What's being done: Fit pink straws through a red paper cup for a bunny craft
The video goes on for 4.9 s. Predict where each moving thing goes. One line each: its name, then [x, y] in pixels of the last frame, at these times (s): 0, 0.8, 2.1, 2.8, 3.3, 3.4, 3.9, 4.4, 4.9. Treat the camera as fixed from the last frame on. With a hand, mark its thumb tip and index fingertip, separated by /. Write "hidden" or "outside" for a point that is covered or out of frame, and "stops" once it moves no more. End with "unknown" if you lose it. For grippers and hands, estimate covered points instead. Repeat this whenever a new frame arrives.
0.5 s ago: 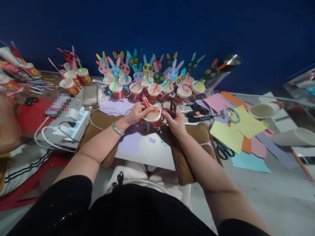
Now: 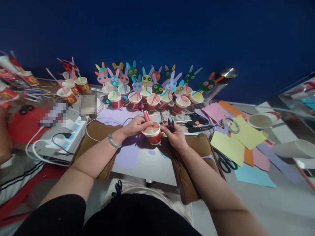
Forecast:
red paper cup: [153, 134] [153, 137] [153, 143] [151, 144] stops
short pink straws: [147, 117] [148, 118] [149, 122] stops
small black snips: [171, 125] [170, 126] [168, 127] [166, 127] [165, 128] [166, 127] [167, 126] [165, 126] [165, 127]
left hand: [156, 124]/[148, 131] [156, 125]/[145, 131] [157, 131]/[149, 135] [156, 131]/[149, 135] [156, 132]/[149, 136] [156, 132]/[149, 136] [156, 131]/[149, 135] [154, 133]/[147, 134] [154, 135]/[147, 136]
right hand: [159, 127]/[160, 129] [159, 128]/[160, 130] [159, 131]/[162, 131] [156, 132]/[158, 129] stops

